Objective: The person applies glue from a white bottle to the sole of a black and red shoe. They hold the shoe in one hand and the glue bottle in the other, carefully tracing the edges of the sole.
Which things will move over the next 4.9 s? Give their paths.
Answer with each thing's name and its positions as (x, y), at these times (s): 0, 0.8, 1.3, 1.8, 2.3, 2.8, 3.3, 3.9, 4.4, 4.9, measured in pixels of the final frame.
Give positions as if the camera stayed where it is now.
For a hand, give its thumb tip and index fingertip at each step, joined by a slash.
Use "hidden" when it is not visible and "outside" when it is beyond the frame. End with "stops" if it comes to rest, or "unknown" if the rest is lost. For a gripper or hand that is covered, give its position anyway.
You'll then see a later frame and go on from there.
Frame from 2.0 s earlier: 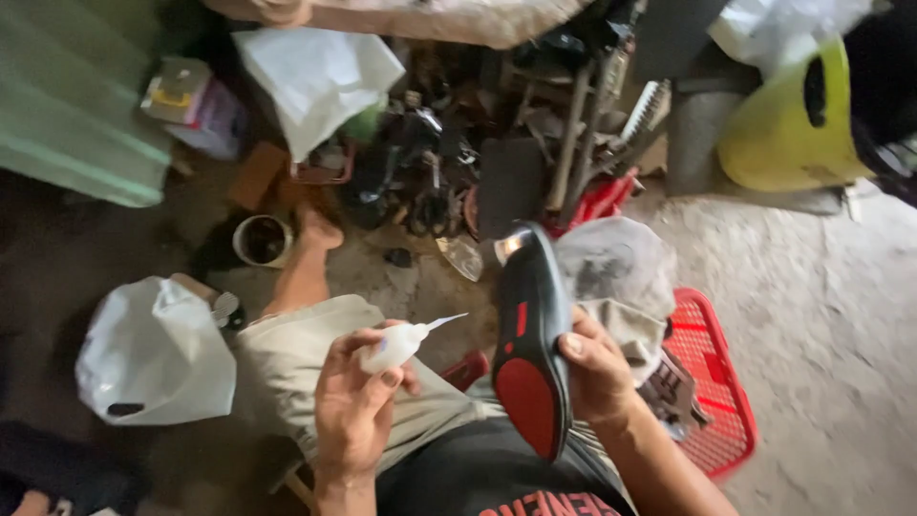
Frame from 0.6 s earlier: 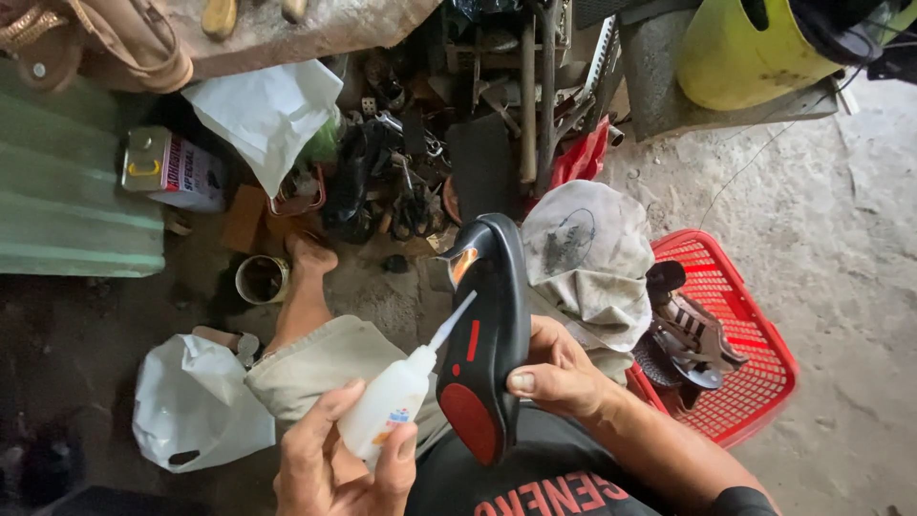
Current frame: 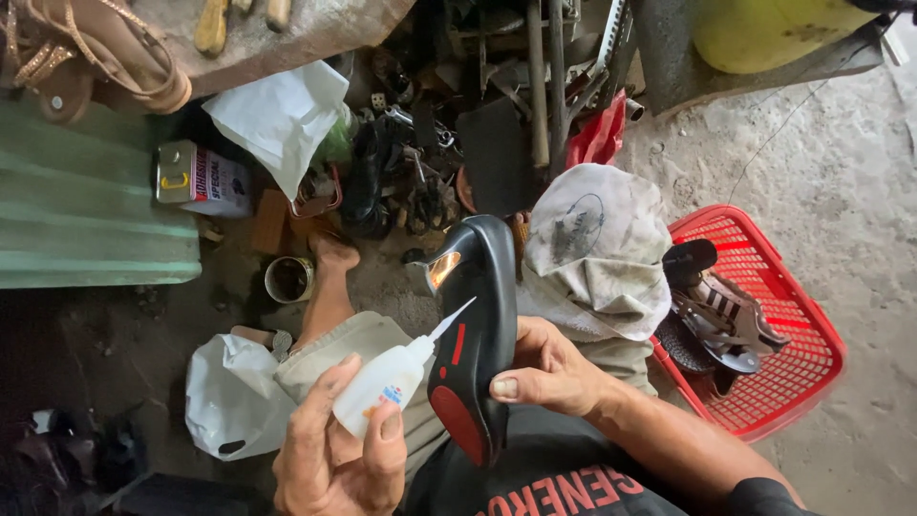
white glue bottle: (385, 384) (392, 375) (394, 375) (391, 374) (392, 370) (395, 367) (393, 370) (400, 372) stops
left hand: (381, 403)/(343, 374) (393, 393)/(347, 367) (396, 388)/(349, 366) (387, 388)/(351, 368) (390, 379)/(352, 356) (394, 376)/(353, 353) (392, 383)/(350, 361) (406, 386)/(362, 363) stops

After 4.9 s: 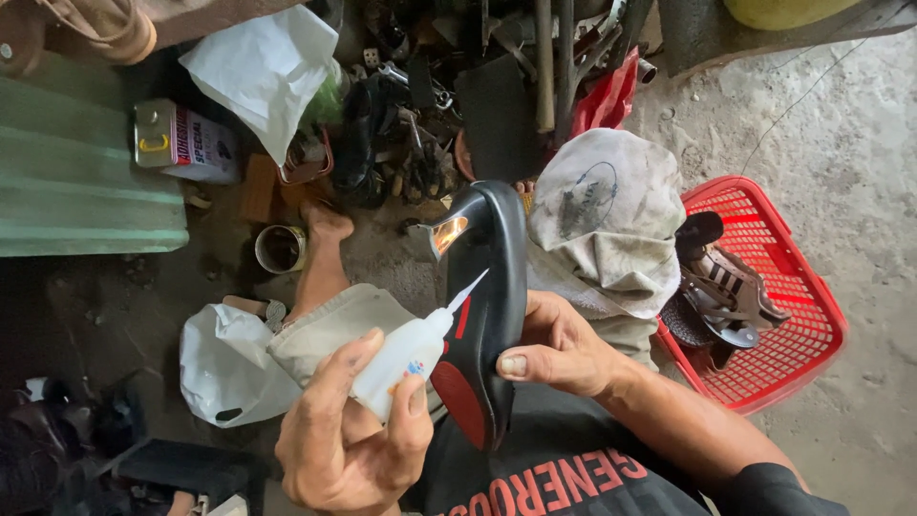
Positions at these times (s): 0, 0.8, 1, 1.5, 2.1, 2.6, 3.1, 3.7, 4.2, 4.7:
white glue bottle: (403, 360) (401, 370) (402, 375) (396, 379) (395, 385) (397, 363) (393, 371) (384, 366) (387, 356) (387, 359)
black high-heeled shoe with red sole patch: (483, 315) (487, 287) (488, 282) (496, 266) (503, 254) (504, 248) (515, 244) stops
left hand: (405, 375)/(360, 350) (404, 382)/(364, 359) (403, 387)/(365, 366) (400, 391)/(363, 366) (397, 401)/(361, 372) (400, 375)/(367, 348) (394, 382)/(362, 360) (383, 382)/(352, 355) (391, 365)/(358, 342) (383, 371)/(358, 349)
right hand: (507, 364)/(489, 350) (494, 346)/(476, 322) (496, 343)/(478, 319) (502, 321)/(483, 291) (508, 300)/(489, 275) (477, 329)/(462, 311) (498, 306)/(493, 284) (507, 282)/(500, 262) (500, 288)/(496, 269) (517, 255)/(510, 238)

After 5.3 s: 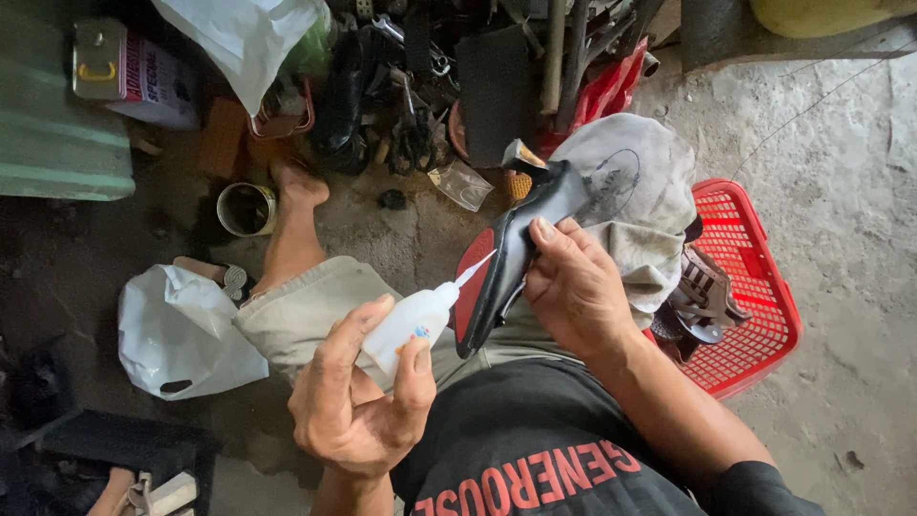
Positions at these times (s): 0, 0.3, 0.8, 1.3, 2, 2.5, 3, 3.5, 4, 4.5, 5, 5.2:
white glue bottle: (410, 327) (413, 322) (413, 332) (415, 334) (406, 350) (399, 359) (401, 339) (401, 337) (390, 355) (379, 364) stops
black high-heeled shoe with red sole patch: (519, 241) (523, 232) (528, 228) (531, 223) (532, 222) (527, 219) (527, 221) (534, 214) (529, 216) (518, 220) (511, 223) (507, 225)
left hand: (408, 338)/(377, 311) (415, 334)/(379, 306) (415, 344)/(384, 317) (418, 346)/(384, 321) (412, 360)/(379, 336) (400, 370)/(367, 343) (401, 348)/(371, 322) (405, 346)/(373, 320) (391, 361)/(361, 339) (377, 378)/(344, 353) (373, 377)/(343, 353) (379, 386)/(340, 357)
right hand: (539, 227)/(551, 238) (540, 228)/(538, 227) (548, 221)/(545, 219) (559, 211)/(559, 220) (562, 201)/(565, 214) (561, 192)/(556, 208) (557, 206)/(553, 215) (562, 206)/(555, 209) (560, 198)/(561, 210) (555, 193)/(554, 210) (555, 191)/(536, 195) (555, 190)/(529, 190)

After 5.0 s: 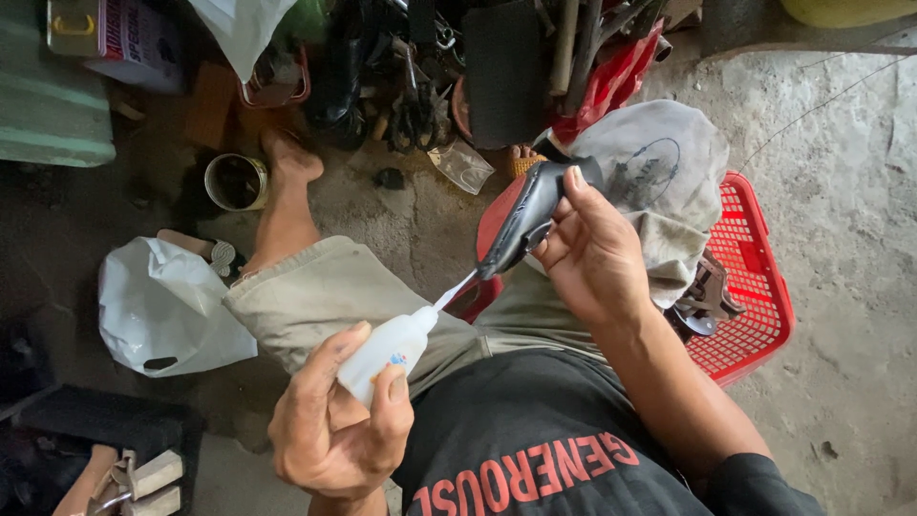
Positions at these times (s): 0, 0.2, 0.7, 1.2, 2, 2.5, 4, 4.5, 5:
white glue bottle: (385, 353) (391, 356) (405, 350) (372, 303) (375, 254) (398, 293) (454, 276) stops
black high-heeled shoe with red sole patch: (524, 209) (519, 211) (521, 210) (517, 212) (466, 230) (490, 241) stops
left hand: (381, 366)/(350, 341) (388, 376)/(346, 345) (405, 366)/(366, 335) (359, 326)/(335, 283) (367, 274)/(385, 234) (413, 326)/(377, 287) (456, 292)/(424, 258) (449, 297)/(417, 262) (447, 291)/(416, 259)
right hand: (573, 177)/(552, 181) (572, 176)/(544, 175) (572, 175)/(546, 173) (566, 174)/(542, 176) (466, 305)/(467, 229) (493, 285)/(477, 251) (480, 287)/(473, 269) (477, 286)/(471, 267) (486, 285)/(472, 275)

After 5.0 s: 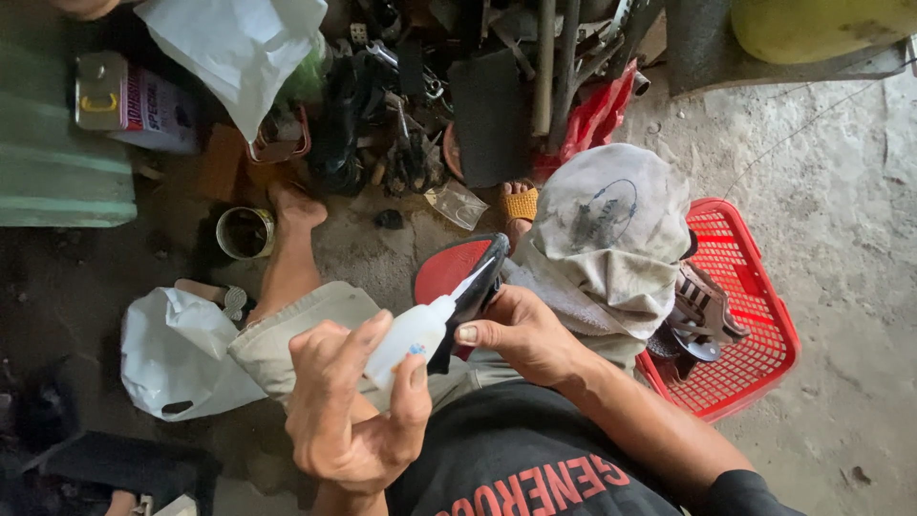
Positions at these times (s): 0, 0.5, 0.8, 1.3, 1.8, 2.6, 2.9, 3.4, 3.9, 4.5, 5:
white glue bottle: (408, 338) (420, 318) (422, 320) (421, 321) (410, 328) (406, 341) (413, 333) (410, 336) (405, 344) (406, 338) (397, 344)
left hand: (409, 354)/(377, 328) (425, 325)/(396, 296) (428, 329)/(398, 299) (426, 328)/(400, 300) (414, 336)/(387, 308) (406, 353)/(381, 324) (417, 341)/(393, 312) (415, 345)/(391, 315) (408, 353)/(384, 326) (408, 345)/(384, 317) (396, 350)/(378, 323)
right hand: (461, 336)/(451, 324) (460, 338)/(447, 327) (460, 336)/(454, 331) (459, 338)/(449, 328) (468, 334)/(461, 341) (469, 328)/(453, 323) (471, 329)/(453, 321) (473, 321)/(452, 313) (483, 311)/(452, 302) (485, 303)/(470, 311) (489, 296)/(472, 313)

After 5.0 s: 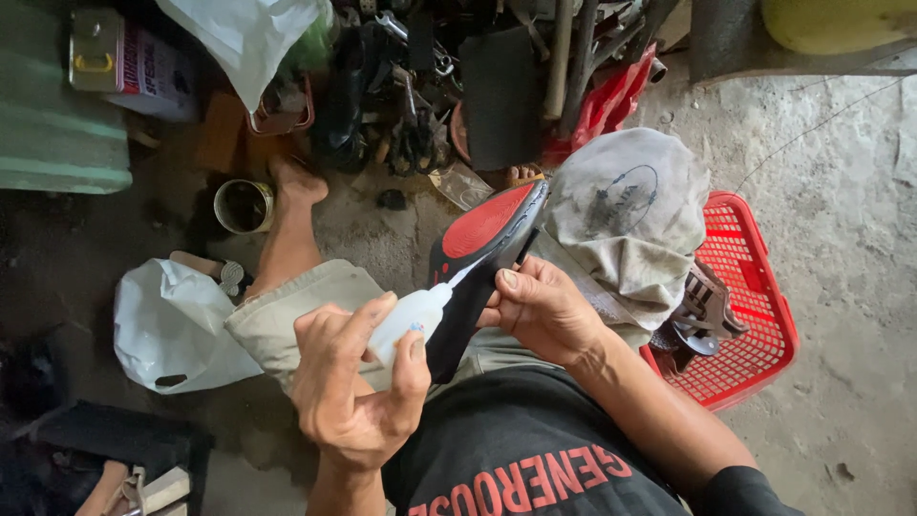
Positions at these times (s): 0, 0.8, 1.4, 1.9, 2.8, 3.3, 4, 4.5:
white glue bottle: (408, 322) (361, 323) (409, 308) (393, 336) (400, 333) (400, 335) (386, 356) (417, 339)
black high-heeled shoe with red sole patch: (476, 268) (485, 281) (470, 319) (474, 310) (480, 299) (482, 298) (479, 296) (482, 279)
left hand: (407, 329)/(389, 301) (341, 349)/(332, 311) (387, 333)/(382, 288) (391, 352)/(367, 317) (396, 343)/(380, 318) (400, 342)/(383, 316) (385, 369)/(360, 341) (426, 347)/(397, 319)
right hand: (500, 278)/(481, 295) (533, 260)/(508, 262) (488, 317)/(465, 309) (498, 325)/(470, 314) (489, 325)/(466, 310) (497, 322)/(470, 305) (513, 301)/(487, 290) (508, 300)/(490, 287)

